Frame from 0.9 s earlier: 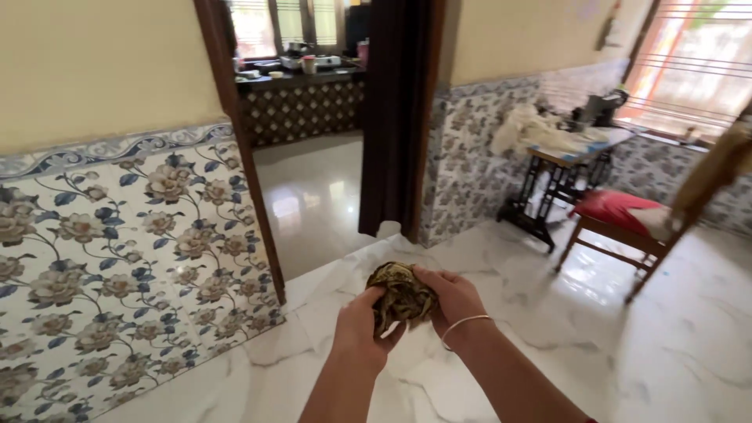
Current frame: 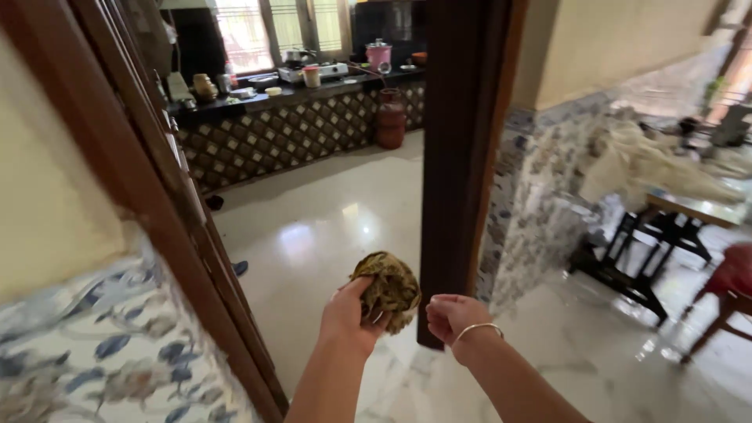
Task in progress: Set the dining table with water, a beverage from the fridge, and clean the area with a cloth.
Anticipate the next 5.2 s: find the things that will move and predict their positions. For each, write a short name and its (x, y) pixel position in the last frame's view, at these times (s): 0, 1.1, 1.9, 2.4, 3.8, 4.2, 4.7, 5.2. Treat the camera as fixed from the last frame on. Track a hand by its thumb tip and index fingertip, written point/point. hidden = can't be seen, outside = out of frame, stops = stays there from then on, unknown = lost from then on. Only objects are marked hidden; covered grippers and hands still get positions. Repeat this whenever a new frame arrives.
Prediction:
crumpled olive-yellow patterned cloth: (387, 289) (334, 138) (357, 100) (383, 88) (392, 71) stops
left hand: (365, 275)/(364, 274) (324, 135)/(323, 138) (355, 100)/(351, 102) (366, 90)/(369, 95) (369, 70)/(370, 72) (366, 72)/(366, 75) (369, 71)/(369, 75) (406, 62)/(407, 64)
right hand: (437, 297)/(433, 300) (358, 130)/(352, 150) (361, 97)/(358, 101) (386, 89)/(389, 87) (395, 71)/(396, 70) (391, 64)/(390, 63) (388, 68)/(388, 69) (425, 65)/(425, 66)

